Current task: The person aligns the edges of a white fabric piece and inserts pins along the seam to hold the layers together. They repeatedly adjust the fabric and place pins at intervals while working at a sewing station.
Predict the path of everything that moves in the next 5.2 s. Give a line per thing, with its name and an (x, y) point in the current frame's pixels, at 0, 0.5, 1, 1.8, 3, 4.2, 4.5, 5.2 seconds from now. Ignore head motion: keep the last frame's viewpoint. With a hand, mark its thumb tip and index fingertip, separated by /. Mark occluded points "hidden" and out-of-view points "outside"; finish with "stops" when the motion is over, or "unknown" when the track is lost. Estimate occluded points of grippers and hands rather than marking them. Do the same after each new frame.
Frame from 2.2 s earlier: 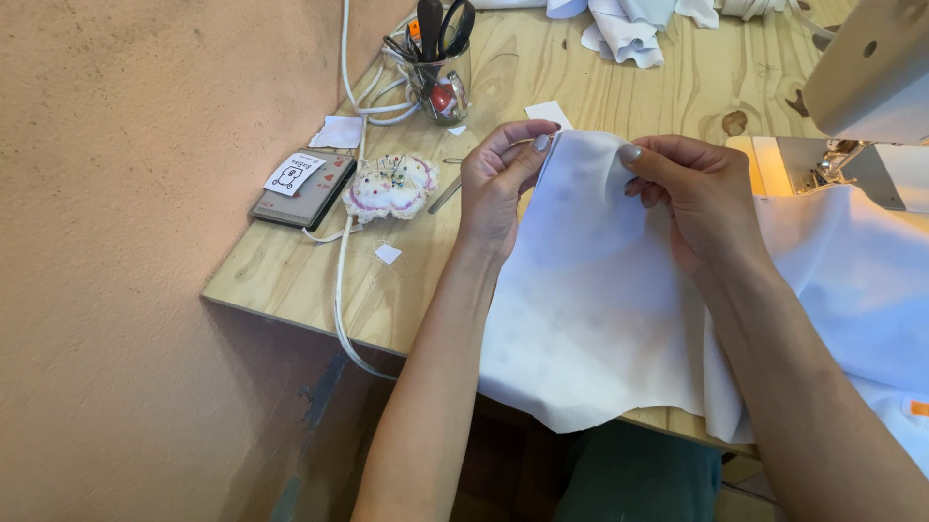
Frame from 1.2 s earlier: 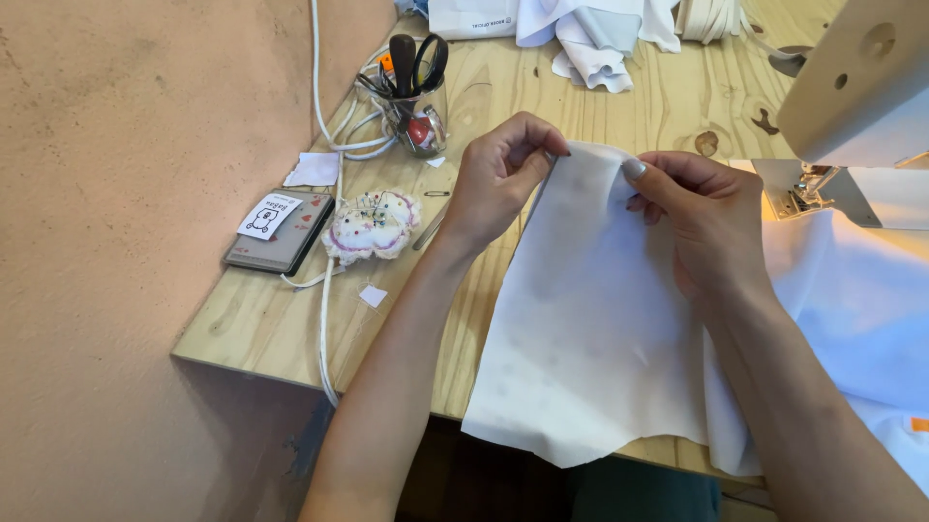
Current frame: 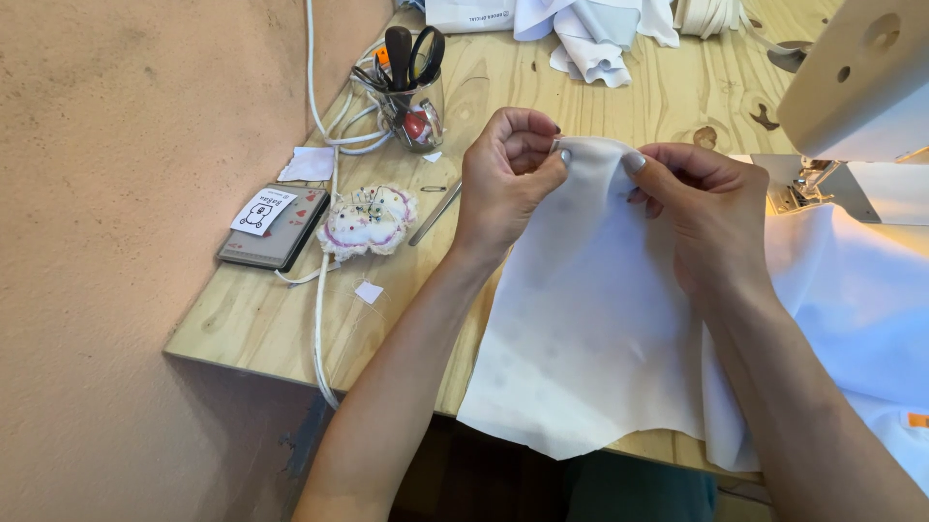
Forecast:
left hand: (568, 154)/(552, 135) (588, 159)/(572, 137) (580, 172)/(579, 140) (581, 158)/(574, 141) (597, 171)/(582, 153) (600, 176)/(588, 163) stops
right hand: (630, 157)/(629, 162) (626, 158)/(627, 161) (627, 158)/(626, 162) (624, 163)/(622, 165) (638, 160)/(640, 154) (621, 182)/(640, 163) stops

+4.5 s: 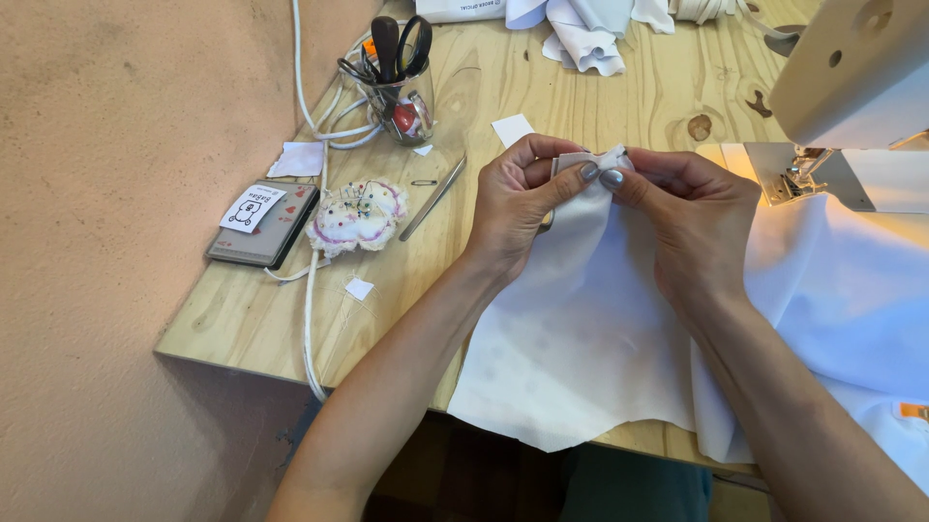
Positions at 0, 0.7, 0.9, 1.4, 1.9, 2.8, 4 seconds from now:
white fabric piece: (624, 312) (623, 312) (623, 312) (624, 312) (620, 314) (623, 314) (691, 314)
left hand: (590, 169)/(578, 155) (590, 169)/(578, 155) (590, 169)/(578, 156) (589, 167)/(576, 151) (586, 167)/(575, 152) (583, 166)/(572, 150) (620, 197)/(582, 224)
right hand: (610, 174)/(630, 154) (612, 174)/(628, 154) (611, 174)/(629, 155) (610, 173)/(628, 150) (605, 174)/(627, 145) (608, 175)/(626, 149) (663, 151)/(647, 128)

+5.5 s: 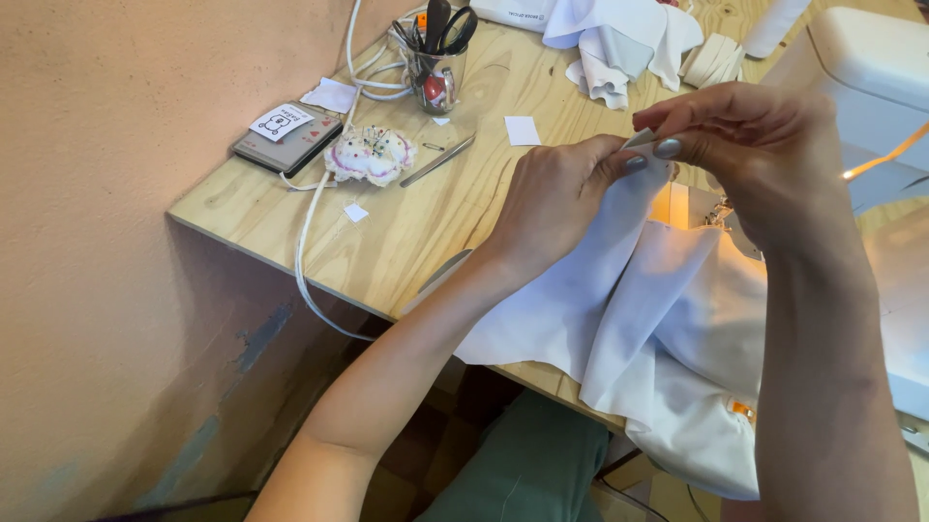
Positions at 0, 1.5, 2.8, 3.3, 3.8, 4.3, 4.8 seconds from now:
white fabric piece: (624, 293) (599, 272) (588, 272) (614, 294) (571, 274) (573, 315) (571, 323)
sewing pin: hidden (579, 140) (636, 187) (820, 289) (817, 274) hidden hidden
left hand: (629, 159)/(614, 173) (562, 147)/(542, 114) (545, 156)/(545, 148) (544, 159)/(542, 150) (527, 88)/(532, 69) (567, 247)/(565, 198) (564, 251)/(537, 209)
right hand: (657, 139)/(661, 133) (601, 174)/(606, 167) (672, 191)/(659, 194) (859, 307)/(845, 301) (594, 200)/(589, 156) (581, 244)/(575, 208) (588, 252)/(583, 189)

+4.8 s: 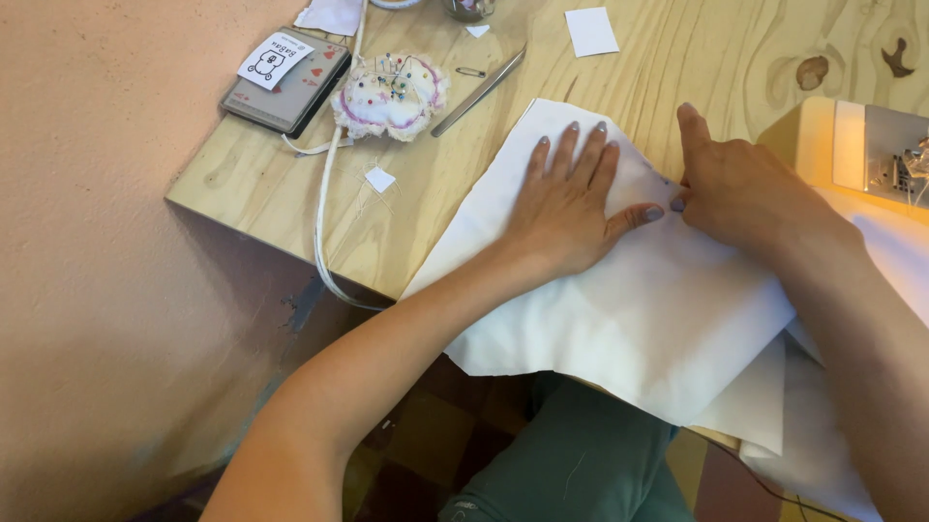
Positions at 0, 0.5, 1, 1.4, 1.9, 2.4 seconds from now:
white fabric piece: (660, 297) (667, 280) (660, 278) (652, 265) (653, 257) (652, 256)
left hand: (659, 211)/(616, 145) (645, 174)/(567, 119) unknown
right hand: (688, 204)/(684, 112) (684, 183)/(683, 146) (600, 120)/(612, 126) (599, 110)/(601, 100) (625, 102)/(625, 85) (622, 94)/(623, 88)

